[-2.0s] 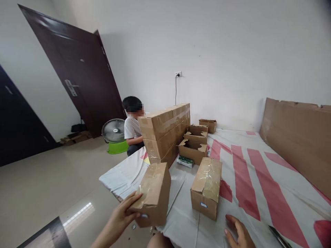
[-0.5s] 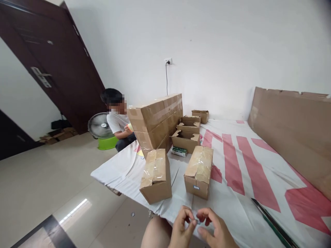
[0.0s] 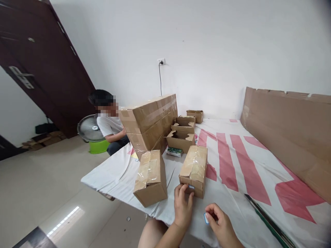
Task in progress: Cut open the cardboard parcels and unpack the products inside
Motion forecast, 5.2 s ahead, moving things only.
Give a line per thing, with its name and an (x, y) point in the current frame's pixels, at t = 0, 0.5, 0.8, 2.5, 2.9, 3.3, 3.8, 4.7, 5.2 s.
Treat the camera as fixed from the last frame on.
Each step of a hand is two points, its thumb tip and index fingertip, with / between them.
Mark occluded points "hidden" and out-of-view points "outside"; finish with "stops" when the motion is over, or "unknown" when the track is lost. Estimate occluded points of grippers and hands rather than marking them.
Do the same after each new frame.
taped cardboard parcel: (194, 170) (194, 170) (194, 170) (195, 168) (219, 205) (222, 208) stops
green and black utility knife: (269, 222) (269, 222) (269, 222) (269, 222) (269, 222) (259, 195) (195, 167) (226, 186) hidden
small blue and white sticker: (206, 218) (208, 217) (215, 208) outside outside hidden hidden hidden hidden
small blue and white sticker: (191, 187) (191, 191) (206, 209) outside outside hidden hidden hidden hidden
left hand: (189, 192)/(188, 185) (190, 191)/(192, 195) (204, 207)/(201, 210) (198, 182)/(190, 174) (199, 213)/(200, 199) (195, 215)/(198, 205) (196, 217)/(198, 206) (197, 216)/(199, 206) (196, 216)/(197, 202)
right hand: (206, 212)/(206, 214) (207, 212)/(206, 213) (210, 213)/(207, 206) outside (325, 245)/(318, 236) (277, 218)/(269, 202) (236, 194)/(222, 184) (263, 209)/(236, 199) unknown

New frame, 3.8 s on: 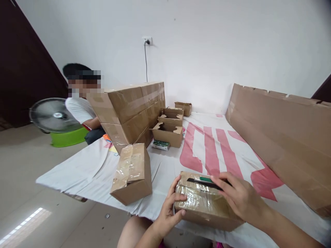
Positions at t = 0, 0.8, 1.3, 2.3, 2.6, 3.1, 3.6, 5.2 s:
taped cardboard parcel: (207, 202) (209, 202) (208, 200) (210, 211) (210, 208) (207, 204) (214, 202) (202, 147)
green and black utility knife: (207, 182) (225, 193) hidden hidden hidden hidden (269, 233) (269, 233)
white and yellow plastic packet: hidden hidden hidden hidden (205, 189) (204, 194) (224, 176) (204, 161)
left hand: (183, 212)/(186, 201) (184, 212)/(186, 201) (183, 211)/(184, 197) (188, 226)/(184, 218) (187, 227)/(183, 220) (183, 210)/(177, 188) (189, 202)/(179, 172) (192, 163)/(191, 159)
right hand: (224, 187)/(211, 178) (247, 199)/(223, 192) unknown

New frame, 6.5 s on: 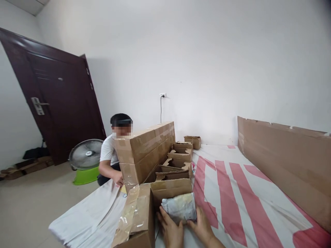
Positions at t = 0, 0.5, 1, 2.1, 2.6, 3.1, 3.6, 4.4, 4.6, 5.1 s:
taped cardboard parcel with a lifted flap edge: (136, 219) (136, 219) (136, 219) (136, 219) (136, 228) outside outside outside outside outside
taped cardboard parcel: (172, 187) (173, 178) (169, 173) stops
green and black utility knife: outside outside outside outside outside outside (248, 230) (234, 242) (267, 243) outside
white and yellow plastic packet: (179, 208) (178, 193) (178, 190) (170, 187) stops
left hand: (176, 217)/(159, 206) (176, 200)/(163, 187) (179, 196)/(176, 186) (183, 206)/(178, 197) (128, 231)/(123, 224) outside outside outside outside outside/(185, 224)
right hand: (190, 221)/(191, 204) (192, 221)/(191, 203) (193, 220)/(190, 208) (193, 218)/(189, 216) outside/(181, 245) outside (260, 244)/(251, 223) outside/(247, 246) outside/(270, 234) outside

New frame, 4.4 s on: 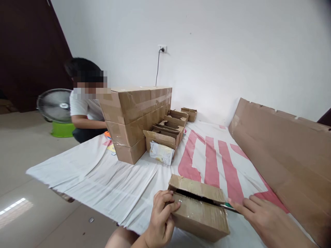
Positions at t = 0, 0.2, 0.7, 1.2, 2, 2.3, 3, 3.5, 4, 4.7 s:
taped cardboard parcel with a lifted flap edge: (199, 207) (199, 206) (198, 208) (196, 207) (194, 206) (192, 205) (192, 204) (197, 206) stops
green and black utility knife: (229, 206) (251, 206) (240, 234) (242, 240) outside stops
left hand: (171, 214)/(180, 207) (171, 214)/(180, 207) (182, 218)/(178, 185) (180, 219)/(178, 194) (180, 219)/(178, 195) (180, 221)/(178, 198) (182, 224)/(179, 201) (183, 226)/(180, 204) (177, 208)/(179, 190) (189, 221)/(193, 195)
right hand: (250, 212)/(230, 204) (253, 215)/(245, 197) (242, 242)/(235, 223) (232, 224)/(221, 215) (210, 210)/(200, 208) (201, 207)/(196, 209) (200, 198)/(197, 202) (214, 178)/(212, 184) (224, 208)/(214, 199) (225, 218)/(213, 216)

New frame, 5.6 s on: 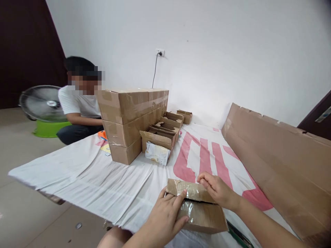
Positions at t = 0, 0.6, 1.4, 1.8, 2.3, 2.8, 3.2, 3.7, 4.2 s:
taped cardboard parcel with a lifted flap edge: (195, 206) (195, 205) (191, 205) (192, 205) (192, 205) (193, 206) (192, 206) (192, 204) (190, 201)
left hand: (184, 218)/(187, 192) (184, 215)/(187, 191) (185, 219)/(188, 192) (186, 218)/(189, 193) (185, 217)/(188, 192) (185, 220)/(188, 193) (184, 219)/(187, 190) (188, 216)/(193, 196) (186, 212)/(192, 193)
right hand: (201, 180)/(199, 185) (217, 201)/(211, 206) (204, 197)/(199, 201) (202, 193)/(198, 196) (201, 187)/(198, 189) (197, 190)/(194, 186) (194, 190)/(191, 194) (194, 187)/(191, 191) (192, 180)/(190, 184)

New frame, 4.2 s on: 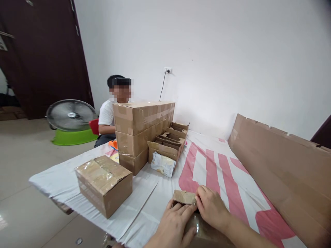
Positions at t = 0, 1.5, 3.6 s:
taped cardboard parcel with a lifted flap edge: (198, 219) (206, 226) (202, 234)
left hand: (193, 232)/(199, 210) (191, 240)/(198, 216) unknown
right hand: (200, 195)/(197, 200) (194, 190)/(192, 195) outside

